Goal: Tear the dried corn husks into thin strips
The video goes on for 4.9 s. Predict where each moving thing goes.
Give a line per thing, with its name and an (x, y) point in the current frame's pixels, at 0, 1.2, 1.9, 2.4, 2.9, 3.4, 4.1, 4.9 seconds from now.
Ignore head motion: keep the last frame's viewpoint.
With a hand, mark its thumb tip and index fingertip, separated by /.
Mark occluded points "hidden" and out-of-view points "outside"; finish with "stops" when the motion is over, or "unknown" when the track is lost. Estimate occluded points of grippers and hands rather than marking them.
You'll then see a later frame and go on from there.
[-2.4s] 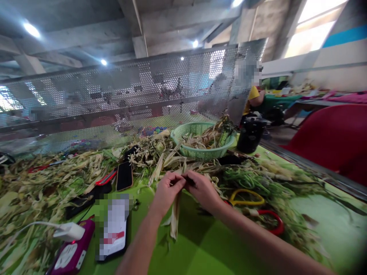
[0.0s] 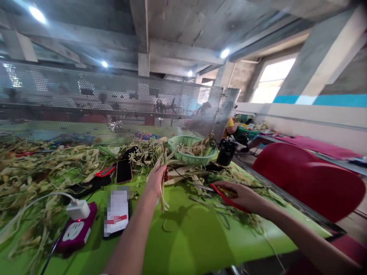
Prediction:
dried corn husk strips: (163, 185) (166, 188) (166, 189) (169, 181) (177, 173) (186, 193) (188, 181) (183, 184)
red-handled scissors: (219, 193) (187, 183) (186, 182) (195, 188) (220, 209) outside stops
left hand: (168, 165)/(167, 169) (171, 165)/(170, 169) (172, 166)/(171, 169) (168, 163)/(167, 165) (172, 165)/(170, 166) (171, 184)/(181, 193) (191, 203)/(191, 205) (186, 201)/(186, 209)
right hand: (222, 199)/(211, 184) (186, 187)/(183, 177) (186, 186)/(184, 181) (203, 191)/(196, 180) (185, 182)/(182, 182) (204, 181)/(197, 175) (199, 182)/(193, 177) (196, 187)/(196, 189)

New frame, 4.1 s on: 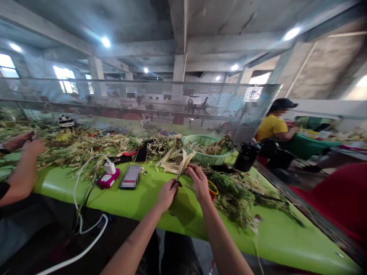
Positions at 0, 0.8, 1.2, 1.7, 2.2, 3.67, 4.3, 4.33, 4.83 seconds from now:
dried corn husk strips: (182, 167) (176, 167) (182, 171) (185, 173) (177, 167) (162, 171) (177, 173) (177, 173) (175, 184)
left hand: (180, 182)/(182, 186) (174, 178)/(175, 187) (177, 181)/(179, 184) (177, 184)/(179, 185) (173, 180)/(175, 181) (165, 174)/(163, 180) (174, 181)/(173, 184) (174, 182)/(173, 184) (174, 185)/(173, 184)
right hand: (190, 169)/(188, 166) (185, 171)/(187, 174) (186, 171)/(190, 171) (195, 169)/(197, 168) (195, 169)/(199, 168) (178, 181)/(181, 180) (179, 175)/(179, 170) (178, 175)/(179, 171) (169, 188)/(169, 186)

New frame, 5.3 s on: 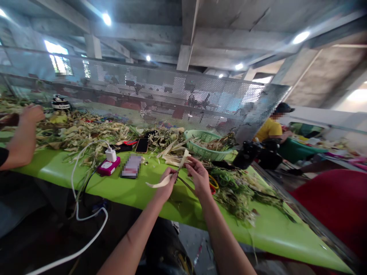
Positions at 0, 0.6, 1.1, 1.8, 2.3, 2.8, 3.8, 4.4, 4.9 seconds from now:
left hand: (178, 173)/(178, 176) (175, 170)/(174, 172) (175, 170)/(173, 172) (174, 168)/(173, 171) (183, 176)/(181, 180) (179, 173)/(180, 177) (171, 170)/(171, 168) (173, 169)/(173, 168) (181, 173)/(180, 175)
right hand: (187, 165)/(188, 157) (184, 168)/(184, 169) (181, 170)/(182, 173) (176, 176)/(178, 176) (179, 171)/(181, 172) (181, 168)/(180, 169) (180, 169)/(180, 165) (178, 173)/(178, 170) (184, 167)/(184, 167)

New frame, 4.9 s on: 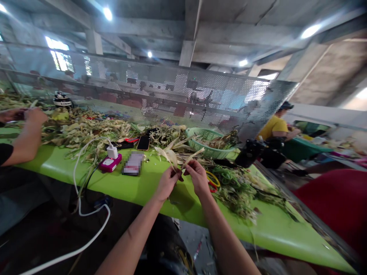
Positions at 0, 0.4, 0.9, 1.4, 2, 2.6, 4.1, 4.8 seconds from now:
left hand: (183, 171)/(181, 173) (180, 169)/(179, 173) (177, 167)/(177, 170) (174, 165)/(175, 167) (176, 168)/(174, 167) (177, 168)/(176, 168) (183, 172)/(178, 170) (177, 167)/(175, 170)

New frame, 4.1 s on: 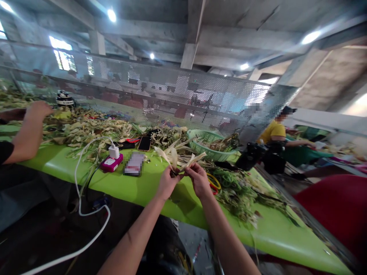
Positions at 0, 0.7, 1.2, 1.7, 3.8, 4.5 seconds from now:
left hand: (184, 174)/(179, 171) (178, 168)/(177, 171) (184, 172)/(180, 173) (178, 168)/(178, 171) unknown
right hand: (186, 168)/(189, 168) (183, 170)/(184, 167) (184, 167)/(185, 169) (184, 167)/(183, 169) (176, 174)/(177, 177) (178, 171)/(179, 178)

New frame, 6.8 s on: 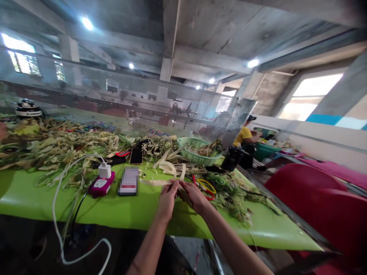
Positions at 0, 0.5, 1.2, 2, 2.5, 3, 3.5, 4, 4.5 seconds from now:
dried corn husk strips: (175, 180) (175, 188) (182, 187) (169, 182) (169, 186) (168, 190) (180, 184) (182, 188) (183, 181)
left hand: (178, 181)/(180, 186) (174, 180)/(177, 186) (188, 189)/(190, 193) (179, 183)/(181, 188) unknown
right hand: (179, 182)/(177, 191) (181, 207)/(188, 216) (178, 180)/(182, 183) (181, 199)/(174, 190) (204, 187)/(199, 184) (173, 194)/(169, 194) (190, 198)/(190, 200) (190, 210)/(184, 208) (187, 182)/(188, 191)

